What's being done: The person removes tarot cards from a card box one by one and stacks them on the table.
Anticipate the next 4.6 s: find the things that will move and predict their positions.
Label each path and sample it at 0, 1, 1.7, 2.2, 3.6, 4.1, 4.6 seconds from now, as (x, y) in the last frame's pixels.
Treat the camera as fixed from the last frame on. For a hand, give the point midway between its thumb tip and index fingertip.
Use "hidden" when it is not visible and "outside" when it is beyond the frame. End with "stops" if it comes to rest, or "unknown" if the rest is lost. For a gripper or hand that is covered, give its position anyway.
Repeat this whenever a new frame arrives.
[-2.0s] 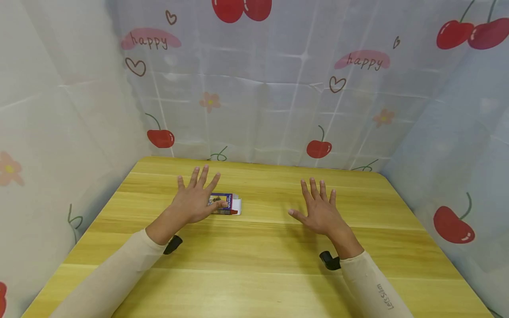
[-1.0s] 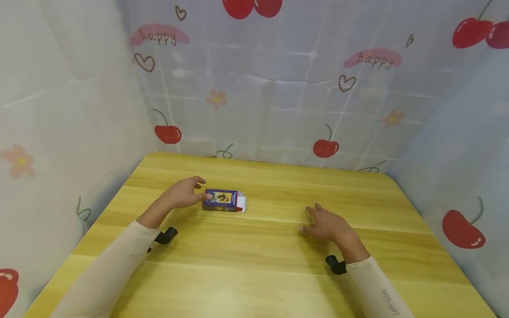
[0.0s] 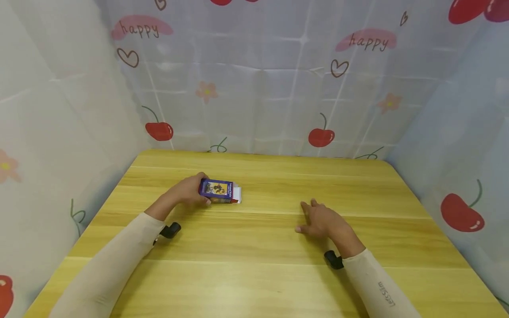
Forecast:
purple tarot card box: (218, 191) (219, 170) (217, 160) (223, 168) stops
left hand: (211, 191) (214, 169) (215, 162) (218, 169) stops
right hand: (301, 216) (300, 217) (300, 216) (273, 177) (247, 166) (249, 167) (254, 167)

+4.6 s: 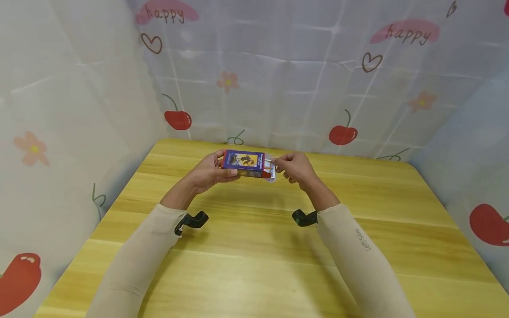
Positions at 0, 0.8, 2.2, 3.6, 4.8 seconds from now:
tarot card with blue and red figure: (270, 167) (271, 168) (279, 172) (298, 176) (313, 201)
right hand: (275, 163) (281, 163) (295, 171) (310, 189) (326, 213)

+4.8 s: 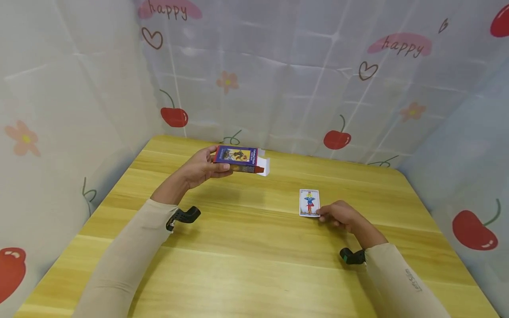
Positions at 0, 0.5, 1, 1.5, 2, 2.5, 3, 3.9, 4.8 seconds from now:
right hand: (320, 215) (321, 217) (321, 217) (321, 217) (310, 191) (277, 162) (264, 165) (264, 165) (268, 164)

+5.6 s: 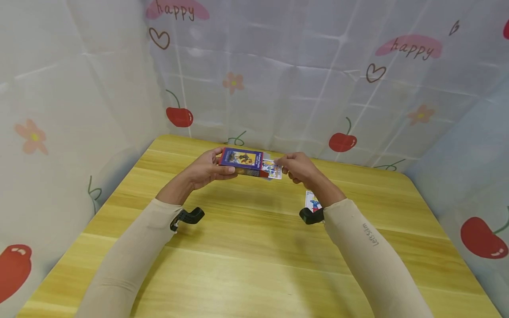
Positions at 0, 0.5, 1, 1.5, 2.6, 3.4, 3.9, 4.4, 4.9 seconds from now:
tarot card with detailed blue-gray scene: (272, 169) (274, 170) (275, 171) (281, 173) (302, 175) (320, 200) (317, 204) stops
right hand: (280, 166) (280, 169) (285, 169) (296, 172) (311, 190) (329, 212) (327, 218) stops

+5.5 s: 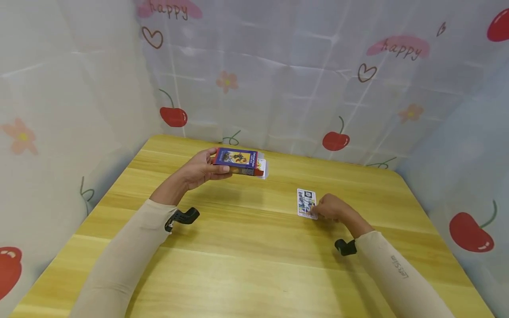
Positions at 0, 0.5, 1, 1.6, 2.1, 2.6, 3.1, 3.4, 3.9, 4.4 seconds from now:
right hand: (319, 212) (294, 181) (271, 160) (265, 167) (269, 167) (270, 168) (268, 170) (270, 169) (275, 172) (282, 172)

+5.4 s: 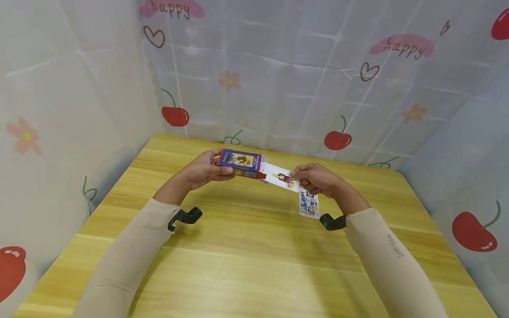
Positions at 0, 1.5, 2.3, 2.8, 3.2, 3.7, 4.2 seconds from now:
tarot card with red and yellow figure: (281, 177) (307, 186) (310, 199) (310, 201) stops
right hand: (294, 178) (318, 199) (321, 211) (321, 214) (319, 214) (318, 213) (299, 182)

